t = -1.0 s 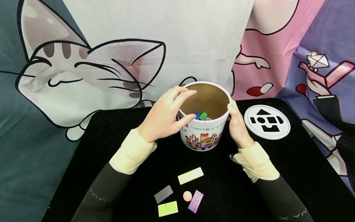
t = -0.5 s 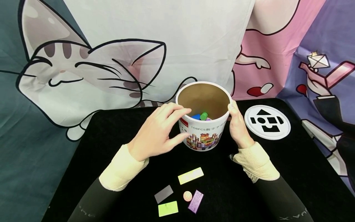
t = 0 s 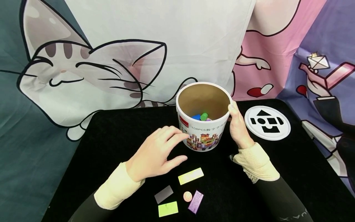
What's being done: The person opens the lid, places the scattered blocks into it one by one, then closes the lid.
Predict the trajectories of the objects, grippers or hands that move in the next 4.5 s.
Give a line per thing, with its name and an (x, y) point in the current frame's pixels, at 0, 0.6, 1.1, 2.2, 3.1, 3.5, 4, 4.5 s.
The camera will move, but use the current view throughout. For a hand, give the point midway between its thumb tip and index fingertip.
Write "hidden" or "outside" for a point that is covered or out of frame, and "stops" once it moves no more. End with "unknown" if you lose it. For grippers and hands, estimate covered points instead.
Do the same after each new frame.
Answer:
yellow rectangular block: (191, 176) (191, 176) (191, 176) (191, 177) (191, 176) (191, 173) (190, 167) (180, 156)
left hand: (188, 147) (189, 173) (187, 182) (184, 181) (181, 181) (181, 178) (181, 172) (176, 156)

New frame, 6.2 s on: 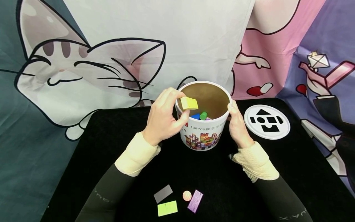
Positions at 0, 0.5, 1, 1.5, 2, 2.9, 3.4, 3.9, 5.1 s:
dark brown rectangular block: (163, 194) (163, 194) (163, 194) (163, 194) (163, 194) (163, 194) (163, 194) (164, 192) (163, 171)
left hand: (185, 103) (189, 105) (194, 106) (186, 114) (176, 127) (176, 170) (173, 187) (169, 193) (167, 170)

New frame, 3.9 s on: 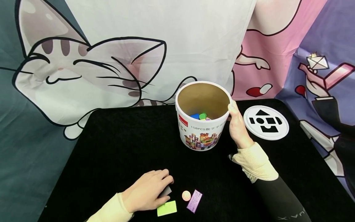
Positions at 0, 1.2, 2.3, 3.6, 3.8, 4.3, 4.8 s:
dark brown rectangular block: (165, 192) (164, 171) (177, 115) (198, 99) hidden hidden hidden
left hand: (169, 193) (167, 170) (177, 113) (199, 96) (201, 98) (198, 103) (186, 122)

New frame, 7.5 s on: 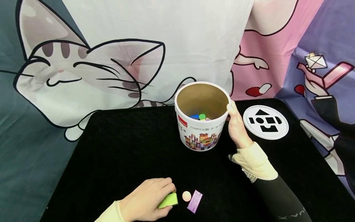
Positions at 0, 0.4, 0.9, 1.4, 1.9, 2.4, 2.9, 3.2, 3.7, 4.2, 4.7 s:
lime green rectangular block: (168, 201) (167, 184) (170, 150) (181, 113) (193, 96) (198, 91) (199, 97) hidden hidden hidden hidden
left hand: (172, 203) (170, 185) (172, 149) (181, 113) (194, 95) (200, 90) (205, 90) (207, 94) (198, 105) (184, 125) (184, 167)

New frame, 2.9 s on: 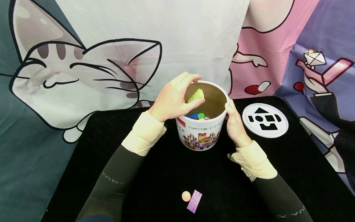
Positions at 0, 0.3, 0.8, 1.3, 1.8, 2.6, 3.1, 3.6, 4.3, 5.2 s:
orange cylinder block: (186, 196) (186, 196) (186, 196) (186, 196) (186, 196) (186, 196) (186, 196) (185, 190) (182, 178) (184, 142)
left hand: (202, 89) (204, 94) (195, 105) (182, 125) (183, 168) (187, 198) (188, 197) (185, 193) (184, 180) (186, 143)

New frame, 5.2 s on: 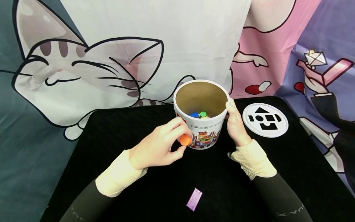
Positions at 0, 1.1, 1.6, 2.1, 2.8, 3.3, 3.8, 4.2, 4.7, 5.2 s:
orange cylinder block: (185, 140) (194, 95) (191, 93) (193, 95) hidden hidden hidden hidden hidden hidden
left hand: (186, 141) (196, 95) (193, 92) (196, 94) (196, 103) (193, 128) (193, 163) (195, 187) (198, 202) (199, 207)

